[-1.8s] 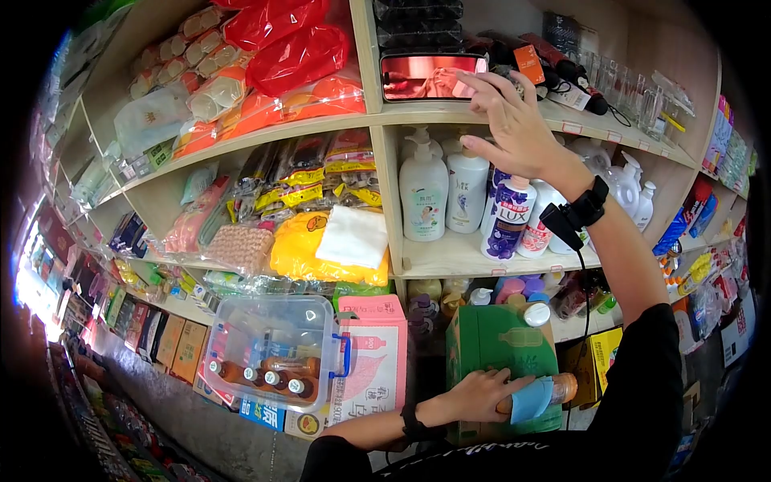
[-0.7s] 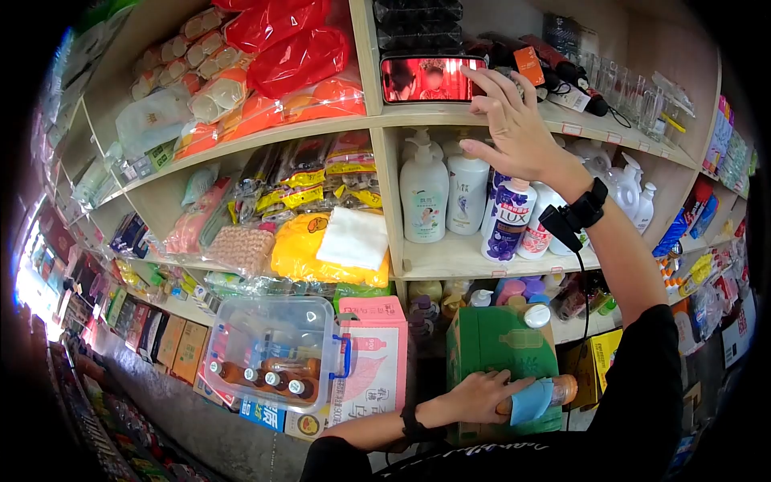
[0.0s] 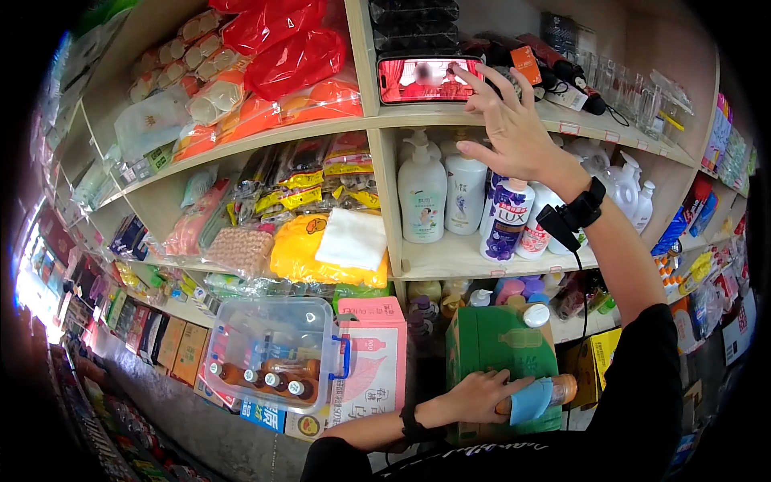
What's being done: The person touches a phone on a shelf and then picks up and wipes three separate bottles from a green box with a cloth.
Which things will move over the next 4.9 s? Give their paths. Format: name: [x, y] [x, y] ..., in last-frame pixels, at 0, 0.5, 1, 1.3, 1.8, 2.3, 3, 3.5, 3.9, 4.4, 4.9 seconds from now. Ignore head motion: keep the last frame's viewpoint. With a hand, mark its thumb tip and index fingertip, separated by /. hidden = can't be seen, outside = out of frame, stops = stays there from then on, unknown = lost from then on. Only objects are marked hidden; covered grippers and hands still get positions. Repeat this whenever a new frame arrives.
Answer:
right hand: [463, 139]/[473, 106] [463, 140]/[473, 106] [462, 139]/[471, 103] [463, 138]/[471, 105] [463, 140]/[471, 105] [464, 140]/[471, 104] [466, 144]/[472, 104] [466, 143]/[472, 104] [465, 143]/[471, 105] [466, 143]/[471, 107] [516, 167]/[518, 121]

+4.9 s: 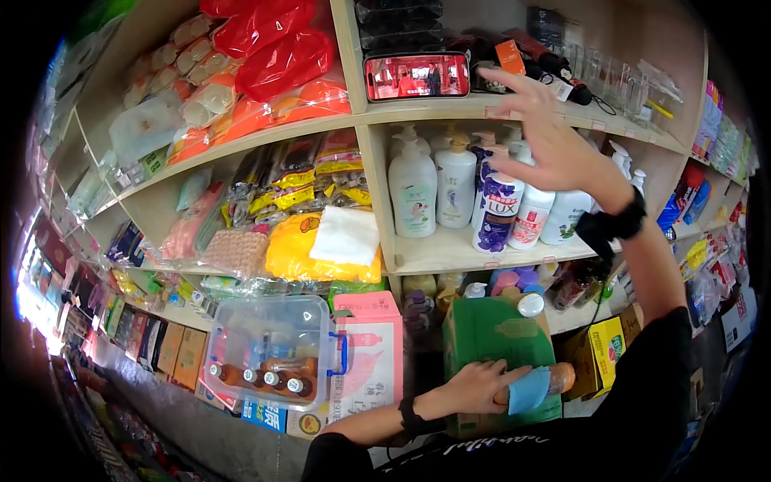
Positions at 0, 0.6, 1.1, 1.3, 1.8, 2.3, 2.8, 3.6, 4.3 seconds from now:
blue cloth: [528, 390] [525, 392] [515, 388] [512, 381] [526, 377] [540, 374] [552, 370] [531, 396] [541, 394]
left hand: [502, 405]/[530, 362] [500, 405]/[530, 365] [500, 403]/[505, 362] [501, 401]/[504, 363] [510, 402]/[505, 370] [508, 404]/[504, 370] [511, 407]/[510, 373] [508, 411]/[500, 380] [512, 411]/[503, 378]
right hand: [501, 157]/[501, 111] [549, 374]/[554, 341] [510, 385]/[519, 360] [506, 383]/[513, 359] [533, 369]/[538, 366] [530, 368]/[534, 370] [550, 363]/[555, 363] [539, 373]/[544, 377] [550, 368]/[554, 373]

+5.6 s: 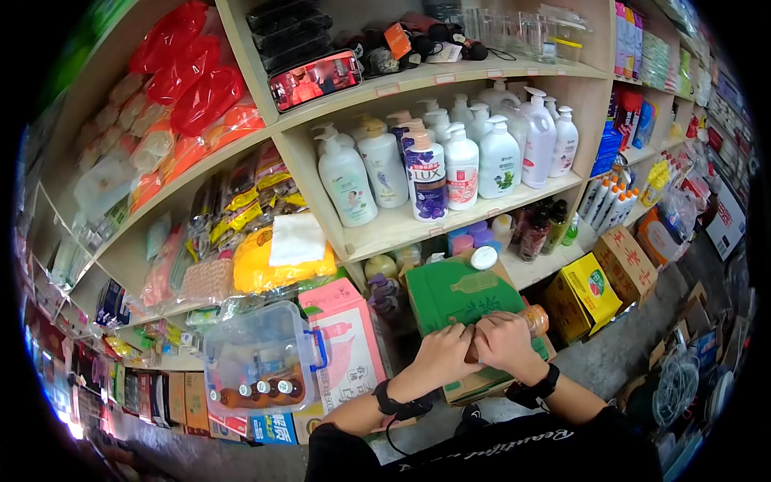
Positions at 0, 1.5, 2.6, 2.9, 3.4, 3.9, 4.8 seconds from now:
right hand: [478, 331]/[486, 331] [490, 320]/[500, 326] [507, 303]/[516, 311] [502, 310]/[511, 317] [492, 314]/[501, 320] [511, 314]/[517, 319] [506, 302]/[514, 308]

